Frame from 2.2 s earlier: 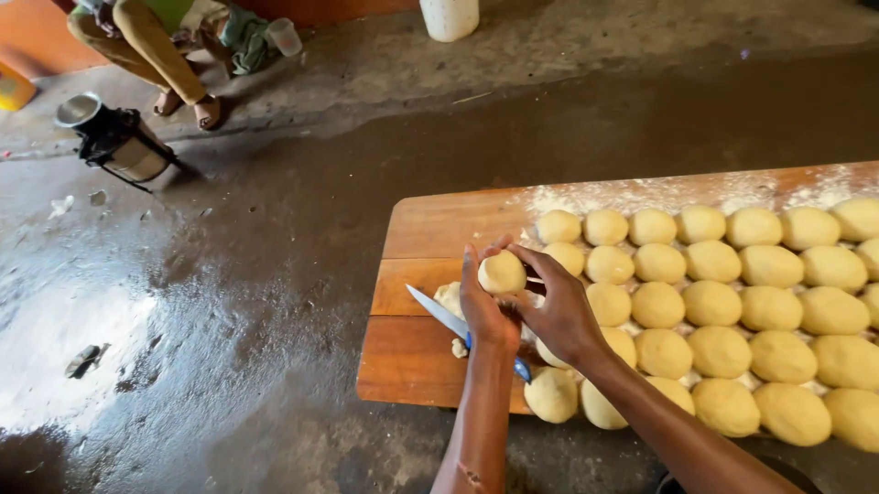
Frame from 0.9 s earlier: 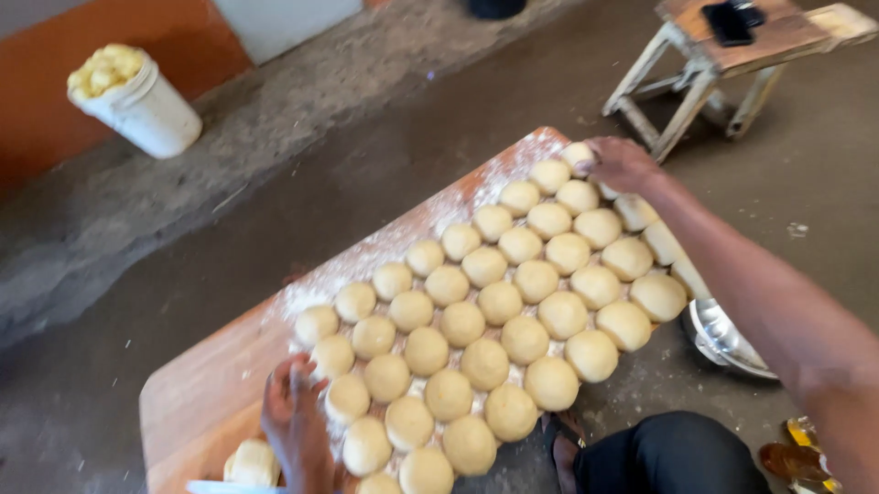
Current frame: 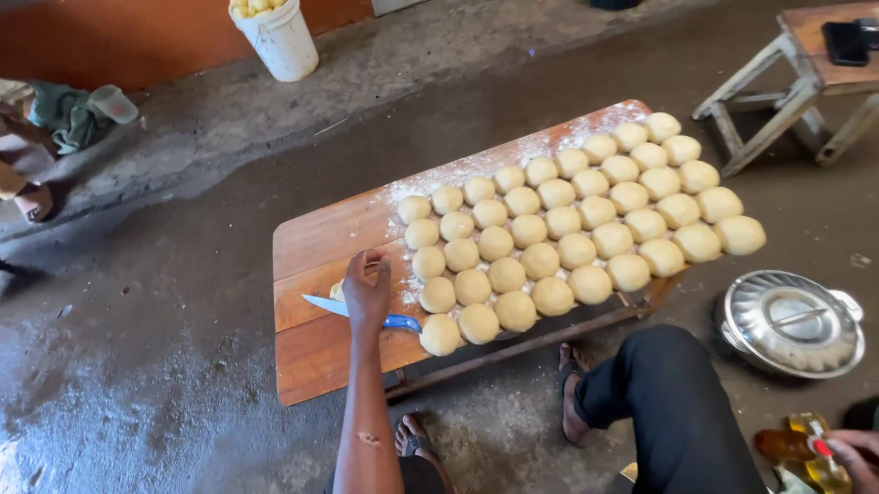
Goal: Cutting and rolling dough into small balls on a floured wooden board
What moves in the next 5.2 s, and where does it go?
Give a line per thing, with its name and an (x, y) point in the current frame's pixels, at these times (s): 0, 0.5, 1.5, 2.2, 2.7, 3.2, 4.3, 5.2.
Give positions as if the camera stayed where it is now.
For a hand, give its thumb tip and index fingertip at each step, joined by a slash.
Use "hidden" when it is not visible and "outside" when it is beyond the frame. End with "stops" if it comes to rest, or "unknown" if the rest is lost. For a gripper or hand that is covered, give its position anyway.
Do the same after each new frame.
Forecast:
blue-handled knife: (357, 313) (357, 313) (368, 313) (342, 345) (365, 336) (367, 330) (366, 295) (361, 252)
left hand: (384, 259)/(384, 256) (377, 315)/(377, 310) (406, 333)/(400, 304) (274, 349)/(291, 332) (312, 330)/(333, 340) (311, 325)/(327, 332) (316, 303)/(331, 313) (323, 285)/(336, 283)
right hand: (827, 434)/(822, 430) (772, 440)/(770, 446) (763, 452)/(776, 478) (758, 435)/(750, 444) (744, 456)/(744, 459) (750, 463)/(749, 470) (768, 462)/(758, 460) (761, 490)/outside

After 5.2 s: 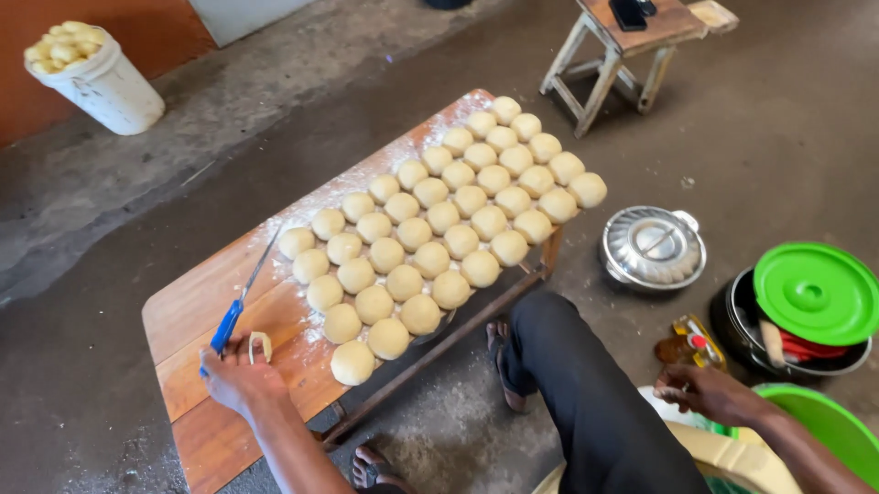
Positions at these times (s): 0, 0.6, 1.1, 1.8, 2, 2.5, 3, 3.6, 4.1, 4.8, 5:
blue-handled knife: (239, 302) hidden hidden (866, 463) (843, 470) (837, 472) (829, 466) (817, 465) (812, 457) (799, 466) (801, 470)
large piece of dough: hidden (788, 456) (788, 456) (788, 456) (766, 461) (737, 466) (722, 471) (771, 463) (750, 462) (749, 467) (694, 465)
right hand: (654, 393)/(664, 400) (631, 403)/(637, 394) (674, 341)/(661, 325) (857, 464)/(864, 471) (852, 471)/(840, 485) (812, 465)/(830, 478) (813, 475)/(829, 477) (805, 483)/(819, 474) (805, 477)/(819, 467) (790, 488)/(803, 472) (791, 490)/(805, 474)

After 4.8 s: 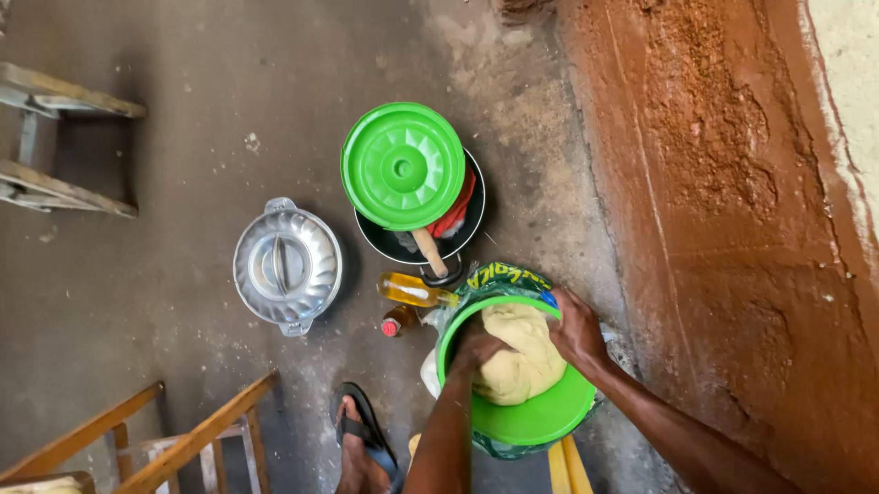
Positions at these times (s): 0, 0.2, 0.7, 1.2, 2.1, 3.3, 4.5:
blue-handled knife: (541, 292) (544, 297) (538, 300) (538, 302) (537, 305) hidden (526, 405)
large piece of dough: (516, 355) (508, 354) (516, 376) (526, 408) (503, 404) (519, 406) (486, 476)
left hand: (525, 336)/(487, 314) (508, 324)/(491, 319) (516, 369)/(507, 357) (537, 408)/(530, 397) (474, 412)/(475, 392) (520, 424)/(521, 407) (477, 478)/(479, 447)
right hand: (551, 319)/(546, 295) (552, 322)/(548, 297) (551, 327)/(544, 298) (551, 319)/(540, 292) (552, 333)/(555, 309) (546, 391)/(539, 382) (527, 413)/(525, 403)

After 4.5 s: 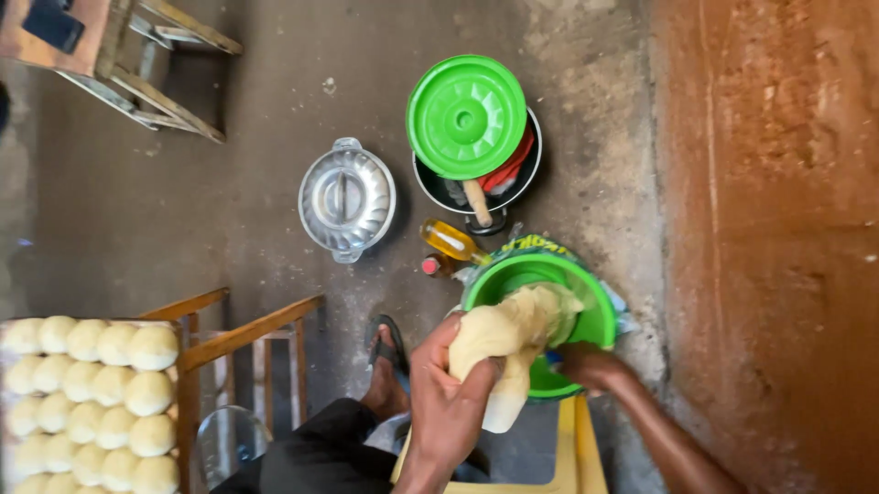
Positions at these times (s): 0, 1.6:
large piece of dough: (503, 346) (181, 481)
left hand: (494, 355)/(499, 333) (362, 378)/(389, 368)
right hand: (549, 361)/(549, 354) (551, 382)/(571, 391)

